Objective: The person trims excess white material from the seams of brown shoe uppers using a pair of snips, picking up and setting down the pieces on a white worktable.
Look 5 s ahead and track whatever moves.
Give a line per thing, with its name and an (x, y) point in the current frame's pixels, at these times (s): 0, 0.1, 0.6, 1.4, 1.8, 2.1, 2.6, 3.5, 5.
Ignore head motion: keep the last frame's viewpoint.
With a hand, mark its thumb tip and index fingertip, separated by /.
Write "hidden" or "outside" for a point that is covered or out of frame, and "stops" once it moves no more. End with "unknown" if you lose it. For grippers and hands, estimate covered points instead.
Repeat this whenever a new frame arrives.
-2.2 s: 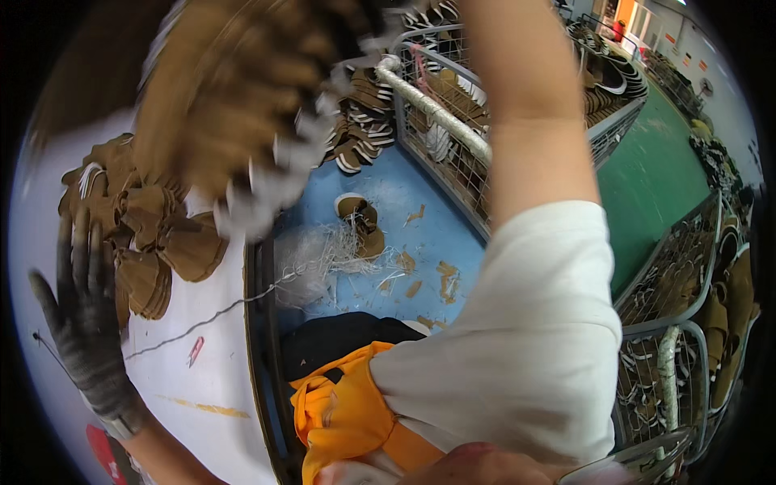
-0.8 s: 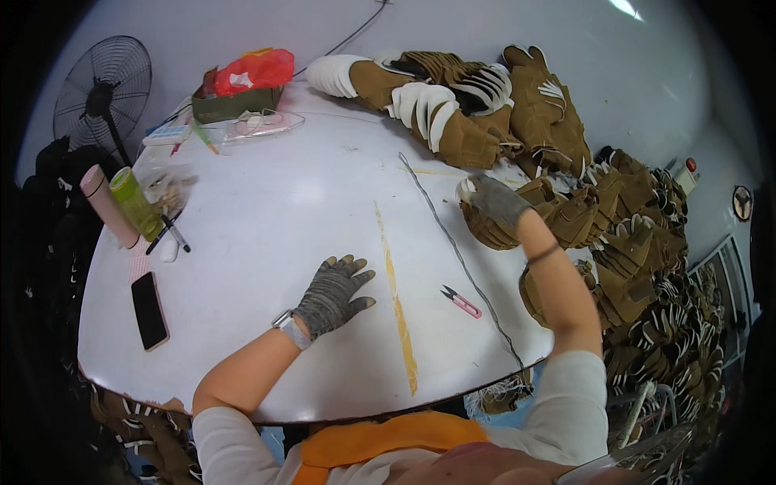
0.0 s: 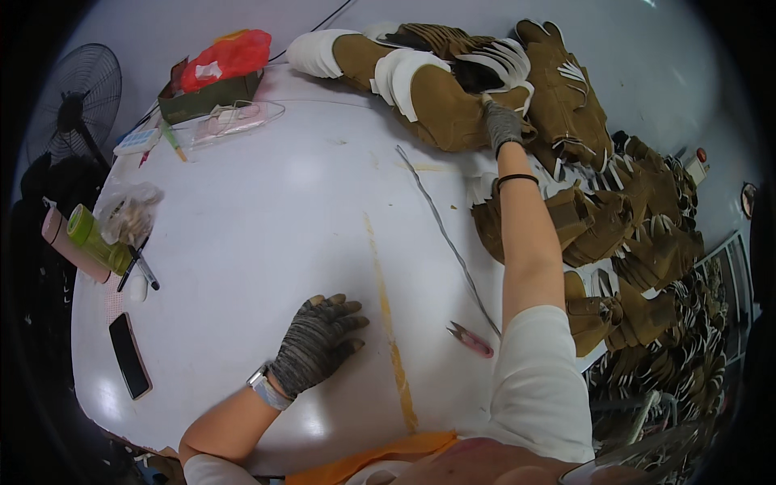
bundle of brown and white shoe uppers: (451, 104) (443, 89) (464, 29) (280, 283) (280, 257) (303, 375) (270, 319) (254, 293) (298, 314)
white tie strip: hidden hidden hidden (324, 470) (324, 470) (324, 470) (324, 470) (246, 393) (331, 421)
left hand: (356, 345)/(363, 322) (356, 346)/(363, 324) (355, 336)/(331, 276) (169, 285)/(165, 272) (157, 250)/(125, 248) (230, 376)/(183, 354) (263, 352)/(250, 310) (257, 342)/(258, 312) (310, 356)/(309, 342)
right hand: (483, 94)/(497, 102) (485, 68)/(490, 72) unknown

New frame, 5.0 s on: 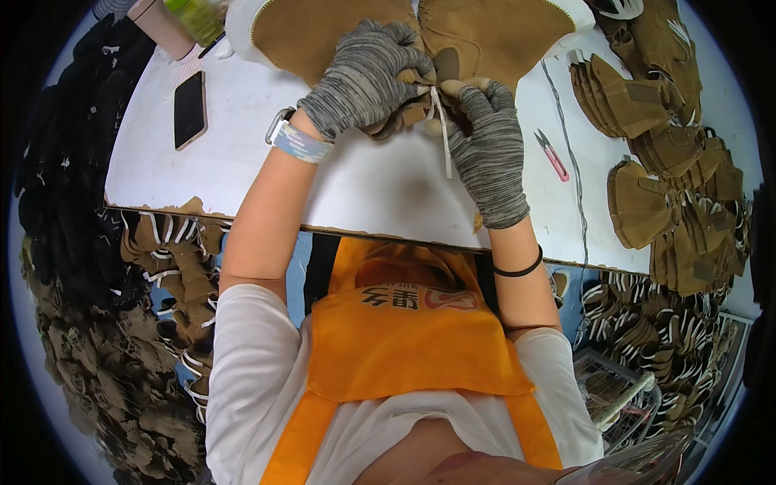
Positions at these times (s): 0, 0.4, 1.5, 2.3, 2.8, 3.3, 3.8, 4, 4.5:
bundle of brown and white shoe uppers: (422, 39) (430, 41) (430, 44) (427, 51) (431, 46) (437, 50) (435, 53) (438, 55) (450, 72)
white tie strip: (436, 107) (442, 94) (451, 85) (429, 75) (426, 83) (433, 83) (429, 84) (433, 86) (440, 85)
left hand: (415, 85)/(419, 72) (426, 77)/(414, 71) (428, 88)/(432, 76) (435, 85)/(428, 79) (426, 95)/(422, 80) (424, 104)/(427, 80) (429, 109)/(433, 78) (430, 109)/(434, 79) (425, 109)/(424, 88)
right hand: (434, 121)/(455, 92) (420, 111)/(455, 96) (465, 88)/(464, 99) (453, 97)/(454, 81) (451, 87)/(464, 75) (460, 96)/(464, 80) (452, 104)/(454, 77) (456, 108)/(464, 81) (557, 162)/(570, 155)

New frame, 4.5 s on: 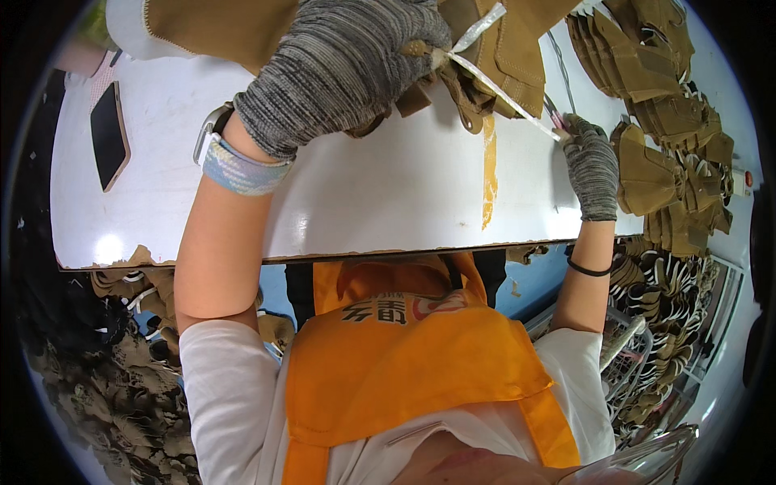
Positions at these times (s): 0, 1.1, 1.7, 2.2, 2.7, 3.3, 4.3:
bundle of brown and white shoe uppers: (443, 24) (422, 25) (425, 37) (423, 35) (427, 33) (430, 26) (427, 5)
pink thread snips: (555, 118) (474, 84) (476, 82) (471, 82) (470, 77) (472, 59) (471, 57)
white tie strip: (455, 55) (437, 51) (443, 49) (440, 52) (443, 50) (445, 43) (449, 38)
left hand: (411, 81)/(408, 51) (419, 64)/(398, 38) (431, 47)/(419, 34) (403, 62)/(414, 41) (433, 47)/(416, 36) (428, 41)/(417, 30) (432, 42)/(417, 29)
right hand: (560, 125)/(572, 115) (477, 112)/(470, 108) (472, 106)/(480, 83) (471, 109)/(478, 86) (470, 100)/(475, 77) (481, 76)/(464, 76) (478, 78)/(460, 82)

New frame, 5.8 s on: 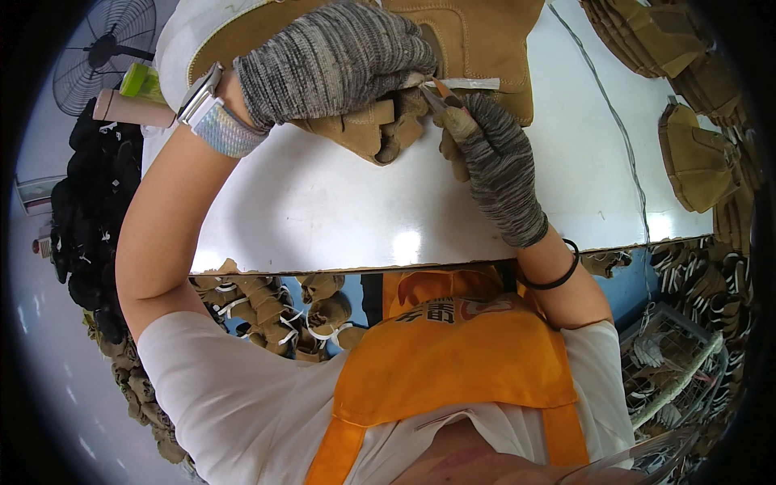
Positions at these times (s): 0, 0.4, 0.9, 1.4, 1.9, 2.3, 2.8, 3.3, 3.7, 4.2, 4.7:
bundle of brown and white shoe uppers: (418, 36) (411, 34) (398, 33) (391, 42) (389, 44) (389, 45) (388, 43) (382, 38) stops
white tie strip: (451, 84) (448, 83) (437, 81) (429, 82) (425, 82) (427, 81) (426, 74) (420, 69) (415, 78) (424, 71) (423, 74)
left hand: (396, 85)/(414, 63) (397, 84)/(423, 64) (401, 93)/(408, 82) (405, 84)/(397, 81) (403, 83)/(400, 78) (404, 82)/(398, 79) (404, 81)/(401, 76) (395, 77)/(397, 69) (395, 80)/(401, 74) (399, 83)/(405, 71) (407, 80)/(410, 79)
right hand: (448, 114)/(442, 133) (442, 123)/(442, 129) (447, 119)/(443, 113) (449, 123)/(449, 125) (458, 127)/(455, 111) (446, 121)/(452, 113) (443, 116)/(446, 110) (440, 111)/(439, 120) (454, 122)/(442, 103) stops

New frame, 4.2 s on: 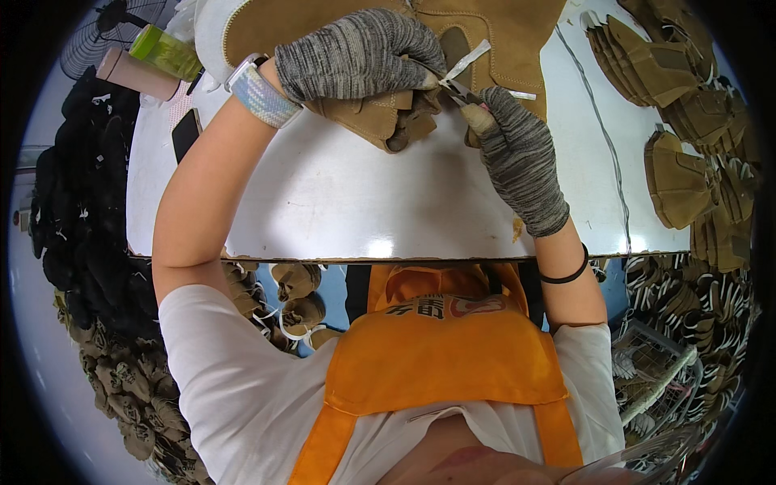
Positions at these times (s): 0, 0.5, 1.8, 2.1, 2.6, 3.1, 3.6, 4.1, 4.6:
pink thread snips: (464, 97) (464, 99) (462, 108) (460, 110) (466, 102) (466, 99) (455, 109) (467, 102) (467, 100)
white tie strip: (451, 75) (452, 77) (448, 86) (446, 90) (449, 83) (450, 80) (442, 93) (448, 84) (452, 82)
right hand: (469, 121)/(461, 107) (468, 123)/(463, 103) (475, 132)/(465, 107) (480, 134)/(467, 111) (471, 119)/(472, 113) (473, 117)/(469, 112) (486, 134)/(466, 111) (478, 119)/(476, 111) (470, 121)/(464, 112)

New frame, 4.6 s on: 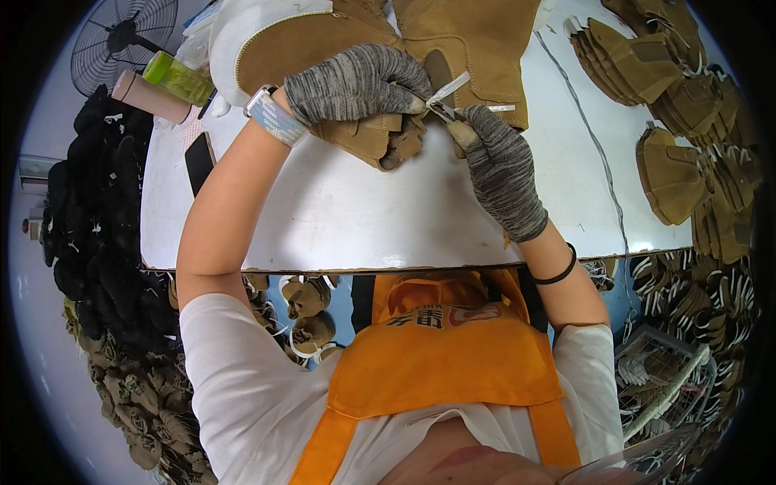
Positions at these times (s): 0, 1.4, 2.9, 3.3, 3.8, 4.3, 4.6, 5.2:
pink thread snips: (449, 115) (442, 123) (573, 170) stops
white tie strip: (434, 99) (427, 110) (440, 89) (440, 101) (435, 110) (435, 108) (430, 118) (436, 117)
right hand: (454, 135)/(448, 127) (466, 144)/(450, 127) (436, 116)/(443, 107) (442, 132)/(449, 119) (443, 143)/(449, 124) (434, 128)/(443, 112) (438, 144)/(436, 130) (444, 131)/(446, 121)

